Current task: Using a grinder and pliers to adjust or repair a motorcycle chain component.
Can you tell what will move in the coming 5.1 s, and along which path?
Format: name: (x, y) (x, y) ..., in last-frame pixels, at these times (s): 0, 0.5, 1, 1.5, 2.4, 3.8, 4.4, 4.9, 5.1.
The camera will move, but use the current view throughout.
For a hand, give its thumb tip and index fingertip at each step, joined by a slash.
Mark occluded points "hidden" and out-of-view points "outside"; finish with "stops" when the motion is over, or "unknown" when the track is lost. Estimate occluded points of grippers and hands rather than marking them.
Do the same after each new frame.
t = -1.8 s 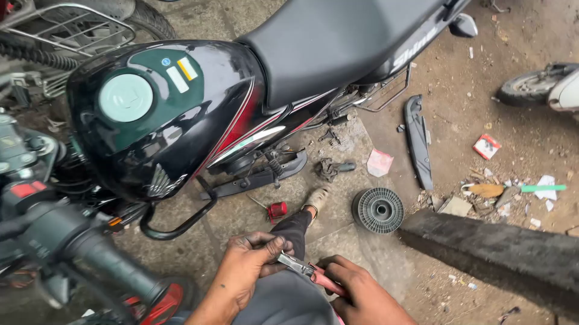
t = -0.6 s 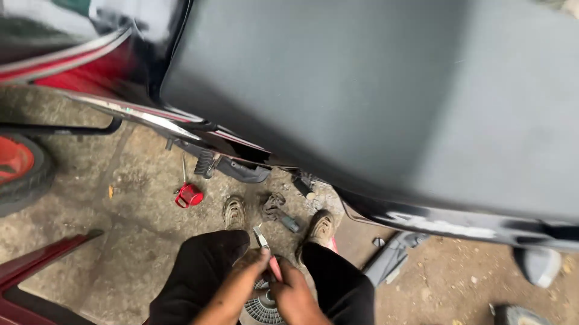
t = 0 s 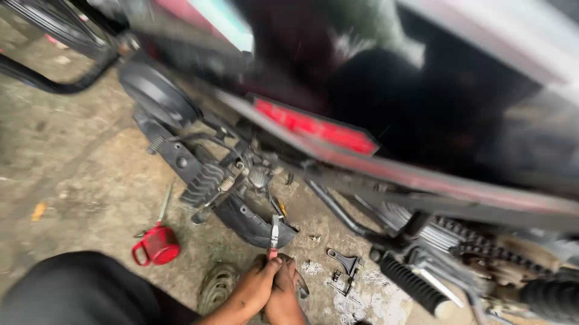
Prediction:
red-handled pliers: (273, 247) (253, 274) (259, 267) (264, 247) (275, 289) (275, 300) (275, 293) stops
teal cordless grinder: (312, 324) (312, 324) (302, 294) (342, 308) (351, 319) (362, 320) outside outside (333, 324)
small metal chain pin: hidden hidden hidden (283, 229) (308, 279) hidden (309, 282) stops
left hand: (276, 262)/(280, 262) (263, 298)/(265, 296) (245, 290)/(243, 282) (254, 264)/(248, 266) (253, 310)/(257, 300) (269, 307)/(261, 310) (260, 314)/(261, 311) (264, 312)/(270, 299) (264, 313)/(271, 302)
right hand: (271, 271)/(279, 256) outside/(316, 310) outside/(299, 311) (326, 320)/(348, 311) outside/(341, 317) outside/(351, 323) outside outside/(343, 319) outside/(340, 318)

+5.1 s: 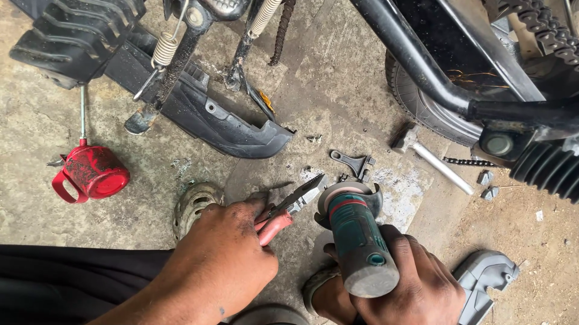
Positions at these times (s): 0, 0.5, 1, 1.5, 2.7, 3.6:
red-handled pliers: (282, 215) (283, 215) (292, 231) (291, 233) (286, 226) (292, 217)
teal cordless grinder: (356, 237) (369, 234) (395, 238) (389, 240) (344, 246) (345, 234)
left hand: (264, 243)/(272, 226) (274, 245)/(268, 243) (259, 269)/(269, 249) (269, 263)/(281, 248) (277, 274)/(258, 274) (288, 295)/(270, 308)
right hand: (353, 265)/(380, 233) (344, 258)/(381, 233) (409, 244)/(384, 240) (413, 244)/(381, 242) (329, 271)/(373, 232) (362, 245)/(376, 220)

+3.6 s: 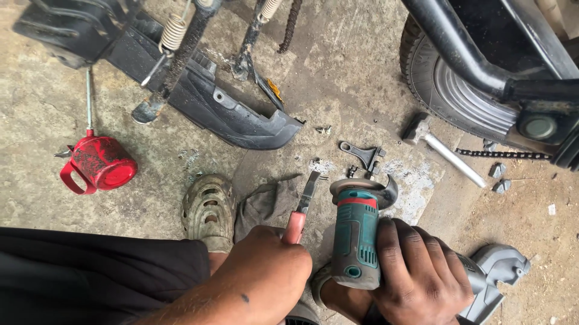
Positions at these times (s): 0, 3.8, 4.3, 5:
red-handled pliers: (299, 213) (298, 252) (299, 252) (297, 228)
teal cordless grinder: (357, 233) hidden hidden (412, 258)
small metal chain pin: (324, 178) (358, 248) (360, 244) (364, 218)
left hand: (295, 292)/(277, 305) (295, 259)/(297, 248) (294, 259)/(291, 253) (277, 243)/(292, 227)

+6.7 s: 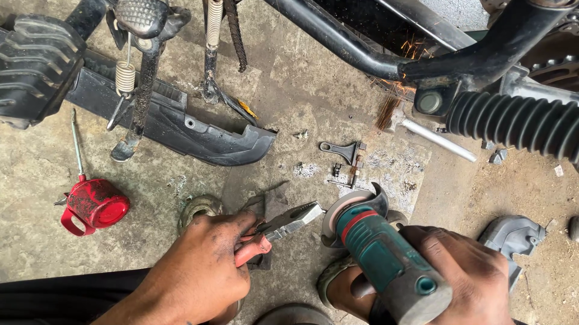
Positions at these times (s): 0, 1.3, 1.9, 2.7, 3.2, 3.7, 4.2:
red-handled pliers: (268, 237) (271, 244) (273, 242) (268, 226) (270, 239) (272, 241) (229, 190)
teal cordless grinder: (380, 255) (395, 244) (396, 246) (392, 227) (357, 250) hidden hidden
small metal chain pin: (324, 211) (334, 229) (325, 215) (314, 196) (321, 213) (326, 220) (266, 148)
left hand: (249, 259)/(256, 248) (259, 261)/(262, 256) (260, 259)/(264, 256) (252, 245)/(260, 242) (262, 251)/(263, 247) (265, 249)/(261, 246) (218, 213)/(226, 207)
right hand: (389, 270)/(403, 238) (415, 265)/(385, 247) (416, 270)/(397, 264) (397, 252)/(385, 229) (387, 252)/(352, 252) unknown

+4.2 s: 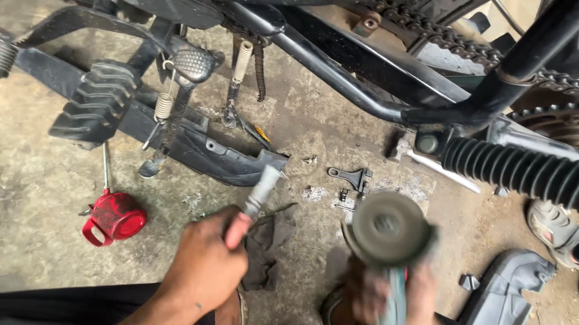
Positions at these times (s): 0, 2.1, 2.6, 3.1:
red-handled pliers: (248, 214) (267, 216) (264, 218) (267, 230)
dark grey rag: (267, 246) (267, 246) (267, 246) (262, 297)
left hand: (237, 235)/(244, 230) (259, 225)/(252, 224) (263, 229)/(258, 243) (271, 236)/(263, 242)

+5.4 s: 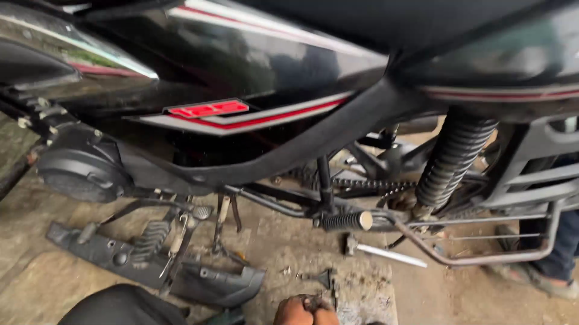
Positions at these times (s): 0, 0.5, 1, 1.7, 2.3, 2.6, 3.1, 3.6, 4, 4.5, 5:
motorcycle drive chain: (362, 184) (362, 184) (387, 187) (391, 197) (385, 199) (380, 198) (386, 199) (383, 196) (391, 200) stops
left hand: (318, 303)/(308, 301) (255, 238)/(237, 243) (267, 215)/(260, 209) (292, 226)/(288, 221) (311, 219)/(304, 210) (306, 210)/(305, 203) (322, 214)/(318, 209) (314, 209)/(312, 209) (314, 208)/(313, 210) (323, 208)/(321, 213) (323, 207)/(320, 213)
right hand: (310, 309)/(310, 308) (337, 286)/(343, 286) (399, 251)/(405, 246) (347, 232)/(348, 232) (343, 228)/(345, 225) (338, 221)/(344, 217) (340, 221)/(344, 217) (338, 221)/(343, 219) (353, 218)/(358, 214) (350, 218)/(354, 218) (351, 221)/(354, 218)

